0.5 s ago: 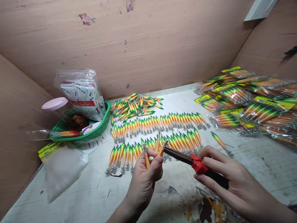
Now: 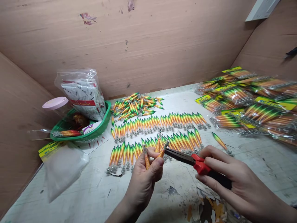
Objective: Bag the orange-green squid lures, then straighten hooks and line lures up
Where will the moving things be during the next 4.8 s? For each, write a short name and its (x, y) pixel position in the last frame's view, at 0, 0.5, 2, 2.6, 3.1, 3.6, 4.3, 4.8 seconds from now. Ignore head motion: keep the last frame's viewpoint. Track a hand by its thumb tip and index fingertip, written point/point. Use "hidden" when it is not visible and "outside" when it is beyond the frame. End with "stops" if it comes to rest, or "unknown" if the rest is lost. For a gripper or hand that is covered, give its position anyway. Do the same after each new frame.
red and black pliers: (199, 164) (198, 163) (195, 165) (197, 167) (197, 168) (195, 166) (194, 174) (170, 188)
bunch of orange-green squid lures: (155, 154) (154, 154) (154, 154) (154, 155) (154, 155) (152, 154) (146, 148) (166, 157)
left hand: (162, 158)/(153, 161) (161, 157)/(153, 159) (156, 154)/(158, 155) (160, 156)/(159, 156) (158, 156)/(159, 156) (157, 155)/(158, 155) (147, 147)/(150, 148) (167, 158)/(168, 156)
right hand: (200, 175)/(202, 180) (198, 173)/(200, 178) (193, 175)/(195, 182) (196, 178)/(197, 183) (196, 178)/(197, 182) (195, 175)/(194, 177) (191, 185)/(191, 189) (178, 170)/(173, 165)

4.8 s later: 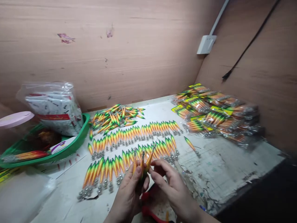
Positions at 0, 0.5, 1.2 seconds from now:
bunch of orange-green squid lures: (142, 166) (166, 148) (185, 144)
left hand: (141, 167)/(145, 165) (173, 150)/(174, 150) (186, 143)/(188, 146)
right hand: (151, 177)/(149, 173) (189, 147)/(183, 146) (198, 140)/(194, 143)

